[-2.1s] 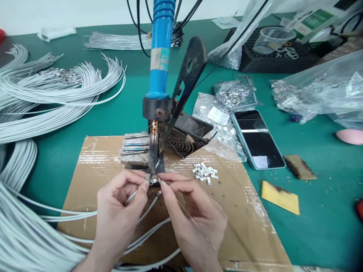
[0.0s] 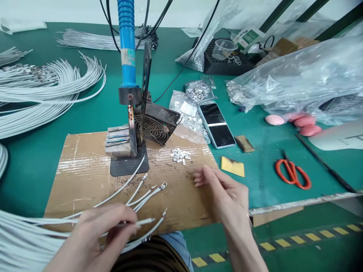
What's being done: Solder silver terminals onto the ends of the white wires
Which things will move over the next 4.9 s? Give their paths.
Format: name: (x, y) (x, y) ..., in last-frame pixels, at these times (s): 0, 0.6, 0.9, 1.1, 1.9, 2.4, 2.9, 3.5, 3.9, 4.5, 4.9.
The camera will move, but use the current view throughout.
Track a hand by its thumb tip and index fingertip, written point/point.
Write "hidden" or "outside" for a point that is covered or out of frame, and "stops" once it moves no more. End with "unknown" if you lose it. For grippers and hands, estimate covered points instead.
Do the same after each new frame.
thin solder wire: (231, 196) (203, 186) (176, 201) (175, 205) (181, 208) (190, 197) (174, 207) (177, 207) (183, 213) stops
white wire: (128, 224) (119, 205) (116, 207) (116, 209) (123, 208) (123, 209) (118, 213) (121, 210) (123, 213) stops
small silver terminal: hidden (177, 178) (142, 189) (139, 193) (146, 197) (158, 186) (140, 195) (145, 201) stops
left hand: (136, 222)/(135, 228) (137, 191)/(134, 201) (136, 192)/(134, 202) (136, 195)/(133, 206) (133, 201)/(137, 208) (135, 202)/(142, 207) (133, 200)/(135, 210) (134, 205)/(138, 211) (135, 208)/(139, 216) (135, 207)/(140, 214) (134, 208)/(142, 208)
right hand: (202, 166)/(192, 170) (176, 172)/(180, 176) (143, 189)/(138, 192) (139, 193)/(134, 196) (146, 193)/(141, 195) (157, 182)/(157, 184) (141, 197)/(136, 198) (142, 199)/(138, 200) (140, 206)/(140, 208) (142, 202)/(142, 208) (142, 204)/(138, 208)

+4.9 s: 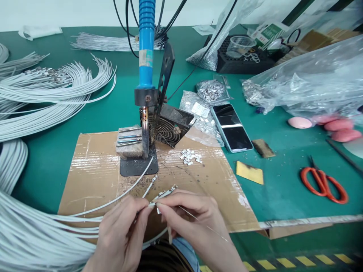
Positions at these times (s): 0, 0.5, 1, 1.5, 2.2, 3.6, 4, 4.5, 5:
thin solder wire: (200, 222) (178, 217) (185, 218) (188, 219) (188, 222) (193, 212) (194, 212) (186, 202) (176, 194)
white wire: (133, 215) (131, 217) (127, 211) (128, 211) (128, 213) (131, 208) (132, 206) (130, 194) (126, 181)
small silver terminal: (155, 205) (151, 203) (151, 195) (150, 194) (150, 200) (154, 197) (154, 197) (150, 182) (146, 167)
left hand: (144, 209)/(153, 211) (147, 204)/(150, 220) (149, 192)/(142, 200) (152, 196)/(145, 200) (152, 200)/(144, 207) (153, 200)/(147, 206) (153, 200)/(147, 204) (149, 184)/(144, 189) (141, 170)/(139, 174)
right hand: (154, 207)/(150, 211) (151, 199)/(148, 206) (156, 197)/(150, 196) (156, 192)/(150, 192) (154, 201)/(145, 197) (156, 193)/(151, 191) (155, 194)/(150, 191) (177, 182)/(167, 180) (162, 174)/(162, 187)

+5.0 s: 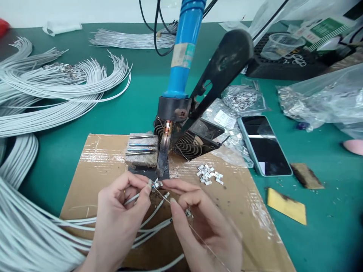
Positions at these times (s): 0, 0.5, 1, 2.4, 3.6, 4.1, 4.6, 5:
thin solder wire: (194, 230) (198, 219) (199, 219) (201, 223) (201, 220) (202, 223) stops
white wire: (132, 199) (135, 192) stops
left hand: (151, 186)/(148, 192) (155, 179)/(153, 185) (155, 179)/(152, 185) (155, 181)/(151, 185) (152, 181)/(151, 186) (153, 180)/(151, 185) (157, 182)/(152, 186) (156, 183)/(151, 187)
right hand: (176, 197)/(177, 216) (178, 190)/(181, 208) (177, 190)/(180, 207) (176, 188)/(178, 206) (175, 188)/(177, 205) stops

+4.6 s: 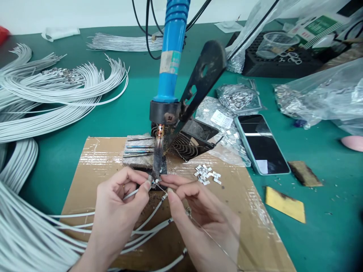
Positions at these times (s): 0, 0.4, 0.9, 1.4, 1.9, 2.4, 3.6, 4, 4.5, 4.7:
right hand: (170, 190)/(172, 206) (170, 189)/(172, 205) (169, 189)/(172, 205) (169, 188)/(171, 205) (169, 190)/(171, 204) (169, 188)/(171, 203) (166, 188)/(167, 202) (166, 190)/(168, 202) (166, 188)/(168, 199) (165, 188)/(167, 198)

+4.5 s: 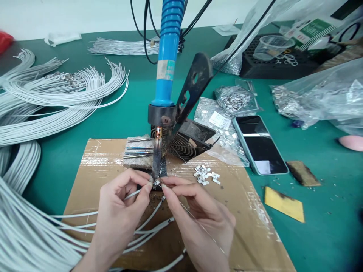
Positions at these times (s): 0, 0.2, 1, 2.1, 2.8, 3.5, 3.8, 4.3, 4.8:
thin solder wire: (196, 220) (196, 220) (197, 222) (204, 254) (205, 259) (271, 224) (250, 218) (242, 236) (219, 258)
white wire: (132, 194) (131, 195) (133, 198) (130, 258) (131, 259) (175, 232) stops
white wire: hidden hidden hidden (144, 204) (144, 204) (134, 206) outside (135, 236) (136, 243)
small silver terminal: (157, 182) (156, 183) (157, 184) (158, 222) (157, 223) (184, 211) stops
small silver terminal: hidden hidden hidden hidden hidden hidden (212, 178) (210, 196) (166, 229)
left hand: (152, 186)/(151, 190) (151, 186)/(151, 191) (152, 186)/(151, 194) (152, 232)/(148, 238) (150, 230)/(147, 236) (128, 210)/(129, 213) outside (160, 223)/(157, 229) (164, 226)/(156, 238)
right hand: (165, 188)/(167, 198) (165, 188)/(166, 198) (170, 186)/(170, 196) (163, 211)/(165, 232) (162, 212)/(166, 234) (233, 186)/(222, 185) (216, 181)/(213, 181) (211, 197)/(207, 196) (166, 223)/(156, 224)

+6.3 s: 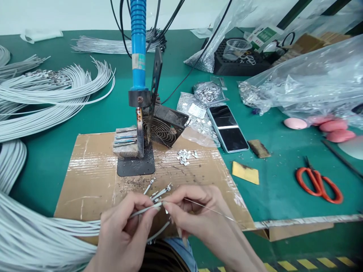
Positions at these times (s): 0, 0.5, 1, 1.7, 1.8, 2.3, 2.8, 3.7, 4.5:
thin solder wire: (209, 209) (185, 220) (185, 219) (192, 211) (193, 209) (189, 201) (182, 205) (188, 202) (187, 202)
white wire: (138, 213) (131, 209) (131, 207) (131, 206) (131, 204) (126, 200) stops
small silver terminal: (161, 203) (152, 193) (151, 191) (152, 191) (151, 190) (148, 185) (146, 188) (151, 186) (150, 187)
left hand: (154, 206)/(153, 215) (152, 190)/(148, 201) (153, 188)/(147, 194) (145, 190)/(146, 194) (146, 189)/(146, 193) (148, 184)/(142, 189) (151, 185)/(142, 195) (151, 188)/(142, 194) (150, 187)/(142, 191)
right hand: (154, 207)/(162, 215) (153, 196)/(145, 197) (155, 195)/(145, 191) (155, 189)/(144, 188) (156, 187)/(148, 190) (154, 184)/(147, 180) (150, 191)/(140, 185) (155, 188)/(147, 183) (154, 189)/(148, 186)

